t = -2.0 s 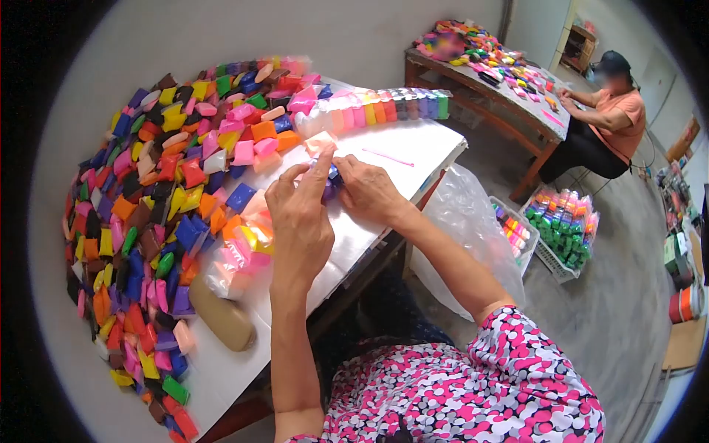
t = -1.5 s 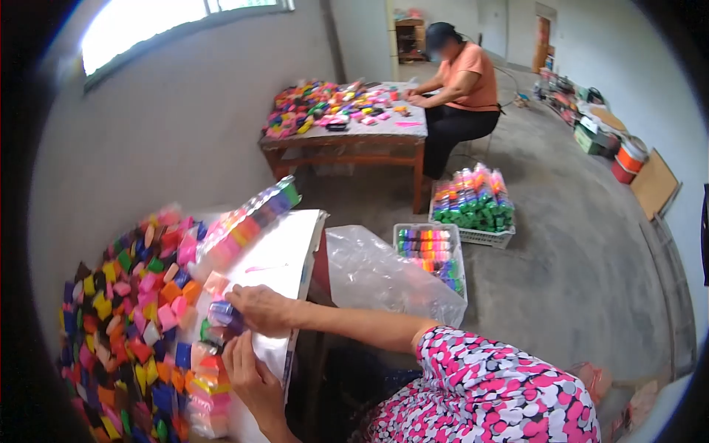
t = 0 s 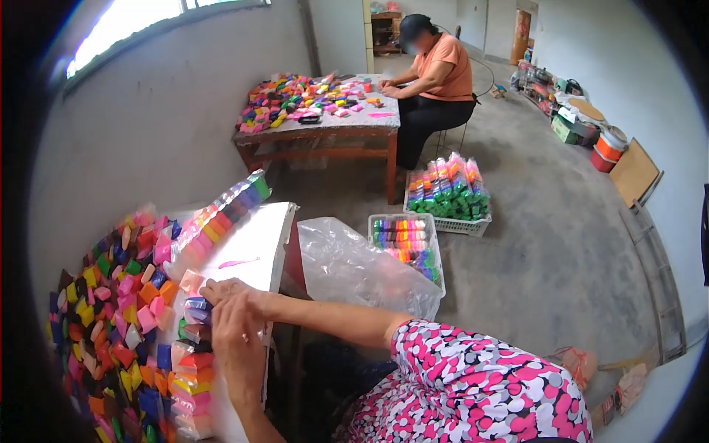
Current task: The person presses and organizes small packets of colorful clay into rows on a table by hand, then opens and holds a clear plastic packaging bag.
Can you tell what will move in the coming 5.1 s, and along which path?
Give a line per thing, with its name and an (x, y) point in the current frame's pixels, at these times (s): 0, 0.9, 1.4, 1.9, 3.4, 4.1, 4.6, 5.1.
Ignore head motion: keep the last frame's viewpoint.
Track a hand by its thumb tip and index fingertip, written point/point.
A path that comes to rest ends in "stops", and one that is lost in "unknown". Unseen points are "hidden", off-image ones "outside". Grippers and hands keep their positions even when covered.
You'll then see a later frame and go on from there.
dark blue clay packet: (198, 303) (197, 306) (197, 307) (196, 304) (194, 306) (201, 307) (207, 304) (213, 302)
left hand: (244, 315)/(243, 293) (239, 342)/(225, 318) (242, 344)/(229, 320) (243, 342)/(230, 319) (243, 343)/(232, 320) (242, 350)/(229, 323) (203, 323)/(179, 296) (208, 317)/(194, 299)

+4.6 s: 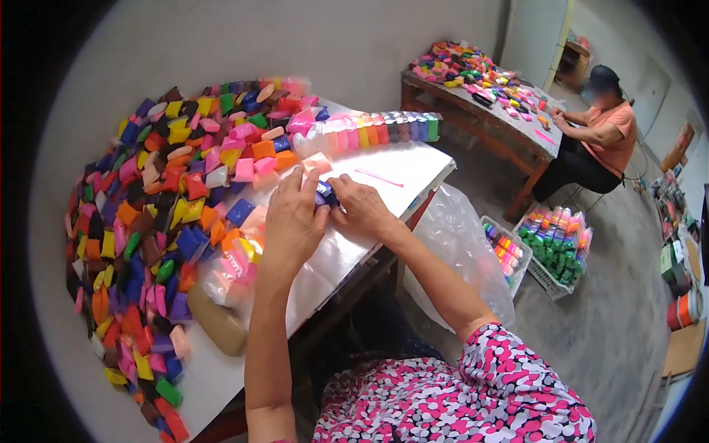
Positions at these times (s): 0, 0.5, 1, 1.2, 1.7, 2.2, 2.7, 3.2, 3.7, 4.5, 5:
green clay packet: (257, 121) (257, 121) (257, 121) (257, 121) (257, 121) (257, 121) (257, 121) (257, 121) (250, 120) (289, 154) (342, 201)
left hand: (321, 206)/(314, 168) (325, 204)/(322, 180) (321, 209)/(320, 177) (321, 208)/(321, 177) (303, 208)/(302, 170) (329, 226)/(328, 191) (350, 255)/(346, 253) (350, 258)/(347, 256) (360, 271)/(359, 256) (353, 256)/(349, 250) (336, 247)/(328, 233)
right hand: (332, 210)/(332, 190) (338, 208)/(336, 192) (338, 205)/(334, 188) (339, 204)/(334, 187) (357, 200)/(350, 187) (363, 198)/(358, 192) (323, 170)/(317, 166) (265, 122)/(263, 121) (255, 123)/(246, 120) (263, 118)/(260, 110) (348, 183)/(341, 186)

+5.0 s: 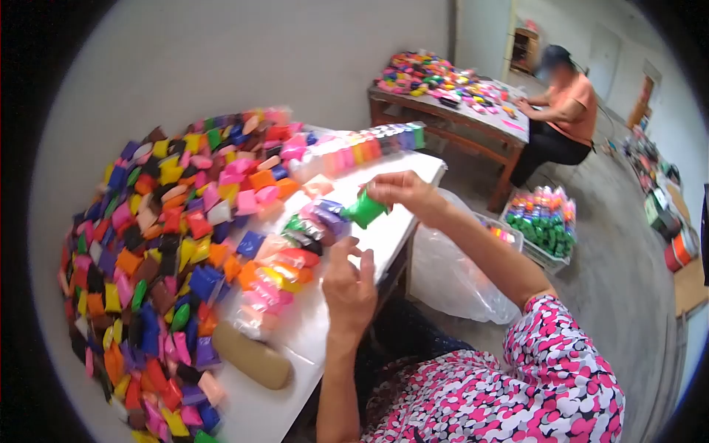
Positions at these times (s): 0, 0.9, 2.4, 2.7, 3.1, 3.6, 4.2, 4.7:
green clay packet: (364, 209) (394, 263) (391, 255) (387, 255) (392, 254) (390, 262) (382, 266) (386, 268)
left hand: (369, 252)/(357, 242) (386, 275)/(383, 286) (392, 270)/(386, 280) (390, 270)/(384, 279) (389, 270)/(383, 278) (385, 281)/(380, 289) (382, 287)/(379, 299) (388, 292)/(384, 297)
right hand: (369, 191)/(360, 196) (414, 257)/(418, 251) (409, 256)/(410, 253) (403, 264)/(405, 256) (403, 266)/(412, 259) (404, 275)/(413, 270) (407, 279)/(412, 271) (410, 281)/(414, 273)

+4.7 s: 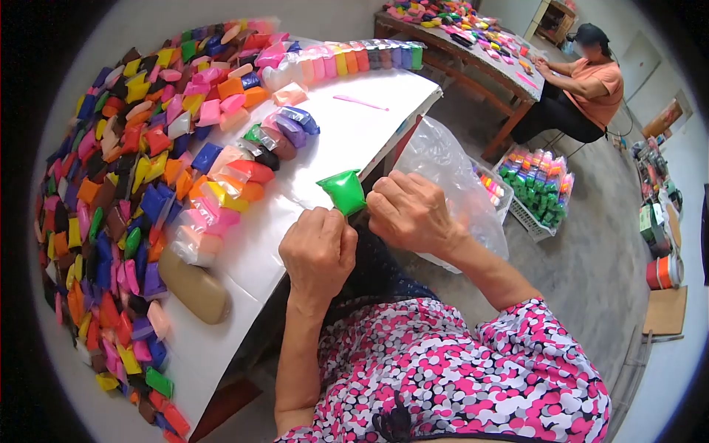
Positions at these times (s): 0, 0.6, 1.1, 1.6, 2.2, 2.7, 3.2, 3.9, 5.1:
green clay packet: (345, 193) (360, 200) (382, 208) (391, 213) (413, 217) (430, 208) (465, 190) (480, 127) (319, 87)
left hand: (343, 223)/(336, 228) (352, 230)/(346, 235) (345, 237)/(344, 220) (379, 222)/(381, 208) (389, 227)/(387, 214) (386, 216)/(386, 202) (391, 197)/(393, 188) (353, 153)/(376, 153) (250, 144)/(257, 133)
right hand: (374, 213)/(378, 204) (382, 216)/(388, 212) (371, 187)/(366, 183) (378, 197)/(387, 188) (378, 196)/(392, 192) (394, 190)/(409, 186) (403, 182)/(409, 173) (390, 165)/(387, 135) (320, 117)/(313, 93)

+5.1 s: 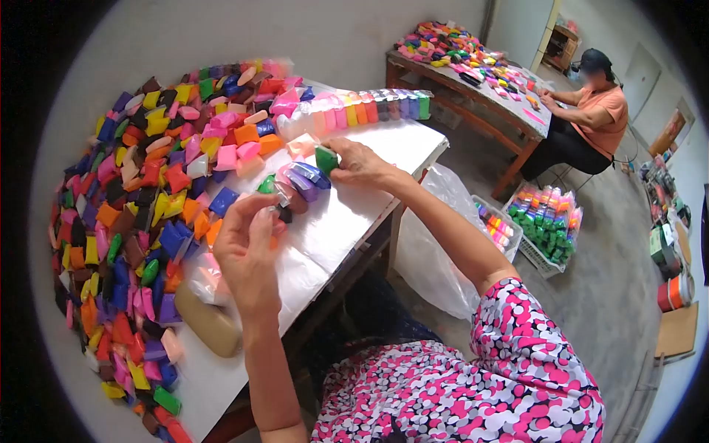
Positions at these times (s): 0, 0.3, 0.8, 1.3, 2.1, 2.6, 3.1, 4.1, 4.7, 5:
left hand: (265, 207)/(271, 197) (267, 205)/(275, 195) (294, 183)/(290, 175) (321, 234)/(322, 213) (353, 245)/(354, 238) (269, 388)/(292, 344) unknown
right hand: (331, 171)/(325, 146) (333, 176)/(320, 148) (336, 182)/(336, 170) (335, 185)/(333, 162) (374, 184)/(374, 171) outside unknown

